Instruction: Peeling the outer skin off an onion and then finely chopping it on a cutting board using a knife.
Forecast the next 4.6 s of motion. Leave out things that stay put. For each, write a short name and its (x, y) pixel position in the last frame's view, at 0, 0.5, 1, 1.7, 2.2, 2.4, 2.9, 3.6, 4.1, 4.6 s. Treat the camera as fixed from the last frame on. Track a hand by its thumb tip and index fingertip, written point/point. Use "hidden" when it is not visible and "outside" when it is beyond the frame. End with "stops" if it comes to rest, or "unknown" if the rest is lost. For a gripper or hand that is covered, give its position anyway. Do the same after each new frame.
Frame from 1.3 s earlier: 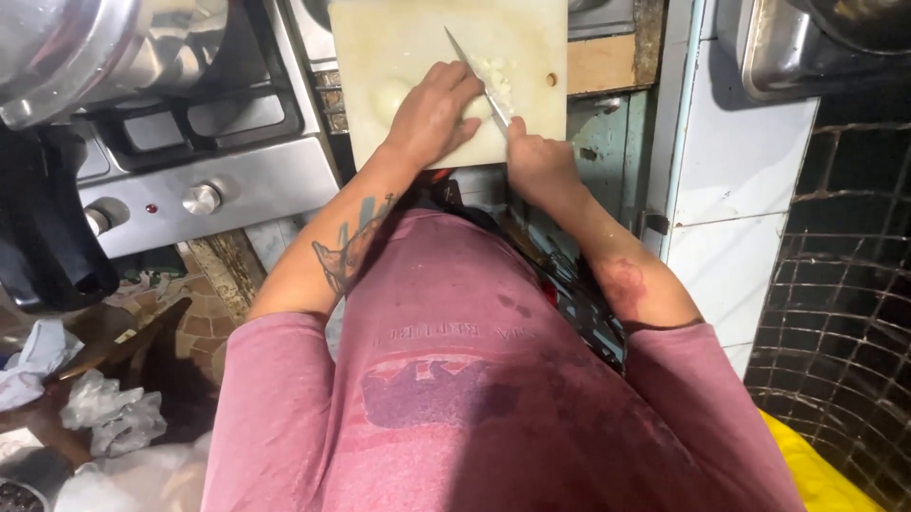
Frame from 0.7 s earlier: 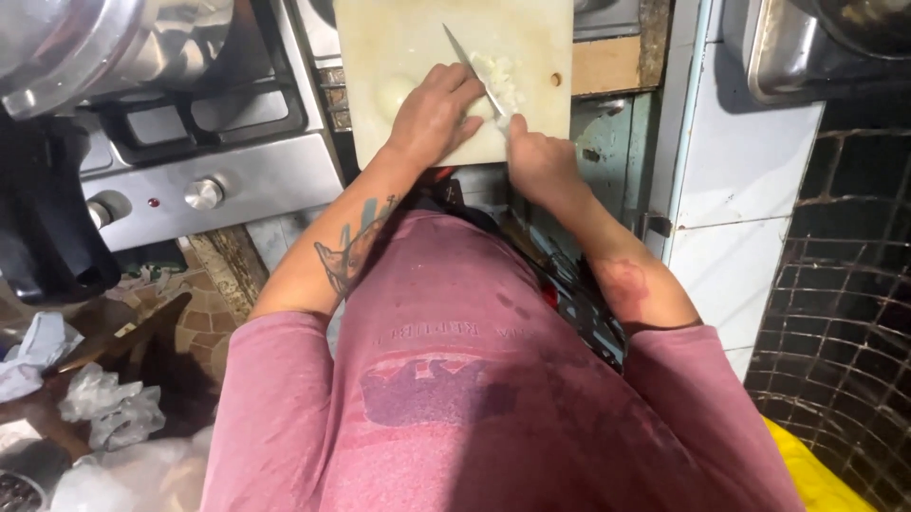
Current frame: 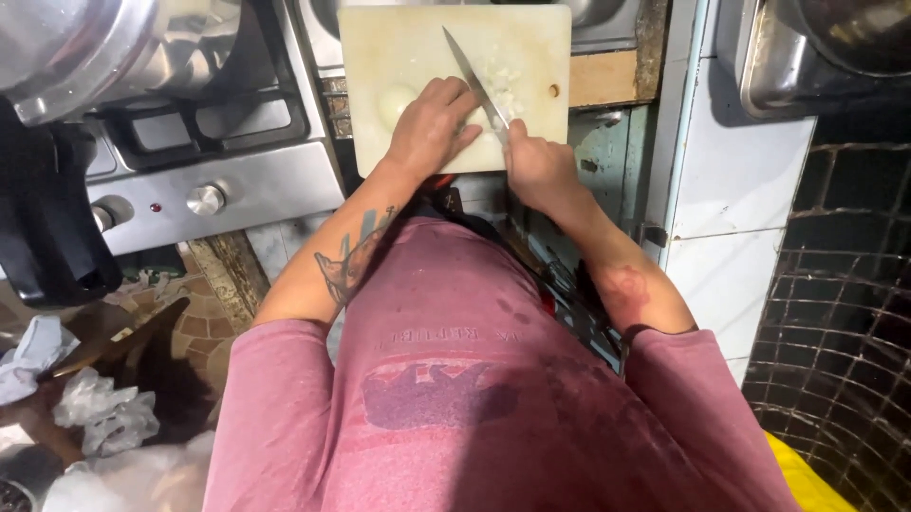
kitchen knife: (481, 91) (478, 100) (485, 109) (470, 94) (488, 91) (484, 100) (482, 97) (504, 83) (499, 102) (521, 86)
left hand: (476, 127)/(476, 103) (473, 123)/(473, 103) (472, 121)/(470, 106) (470, 118)/(469, 106) (472, 129)/(470, 106) (470, 124)/(468, 108) (473, 123)/(466, 112) (465, 112)/(472, 102) (466, 119)/(472, 104) (474, 118)/(475, 104)
right hand: (511, 143)/(518, 135) (517, 158)/(512, 140) (524, 166)/(520, 156) (514, 158)/(507, 144) (520, 143)/(526, 144) (528, 159)/(521, 154) (518, 159)/(512, 145) (523, 145)/(530, 137) (527, 155)/(534, 155) (542, 147)/(551, 146)

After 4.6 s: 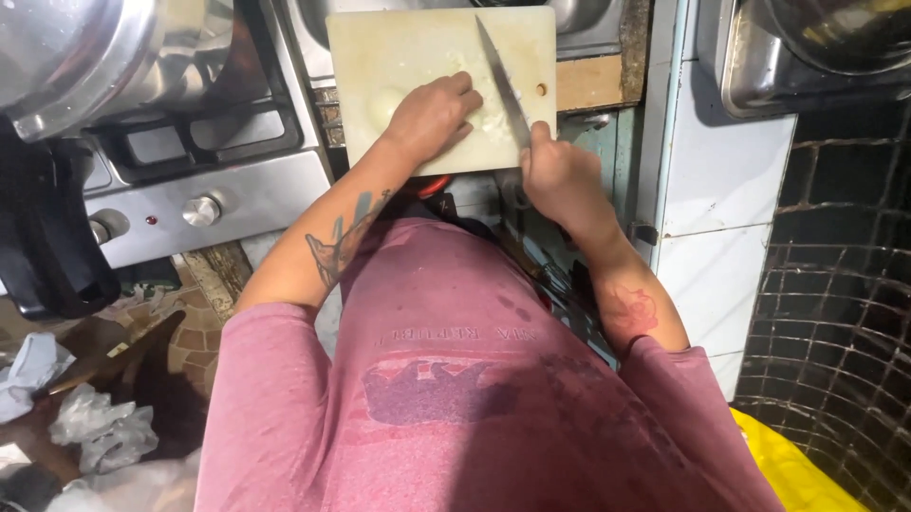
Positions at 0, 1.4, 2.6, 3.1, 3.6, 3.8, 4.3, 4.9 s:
kitchen knife: (508, 94) (469, 94) (467, 108) (464, 113) (476, 104) (515, 87) (488, 107) (479, 106)
left hand: (464, 126)/(464, 112) (458, 125)/(466, 107) (454, 124)/(447, 132) (455, 121)/(452, 126) (455, 116)/(454, 121) (483, 107)/(482, 110) (468, 114)/(471, 115) (469, 112)/(465, 117)
right hand: (531, 152)/(540, 150) (507, 163)/(501, 150) (502, 158)/(502, 145) (495, 170)/(494, 157) (498, 157)/(505, 151) (530, 149)/(539, 142) (527, 157)/(524, 152) (512, 156)/(511, 149)

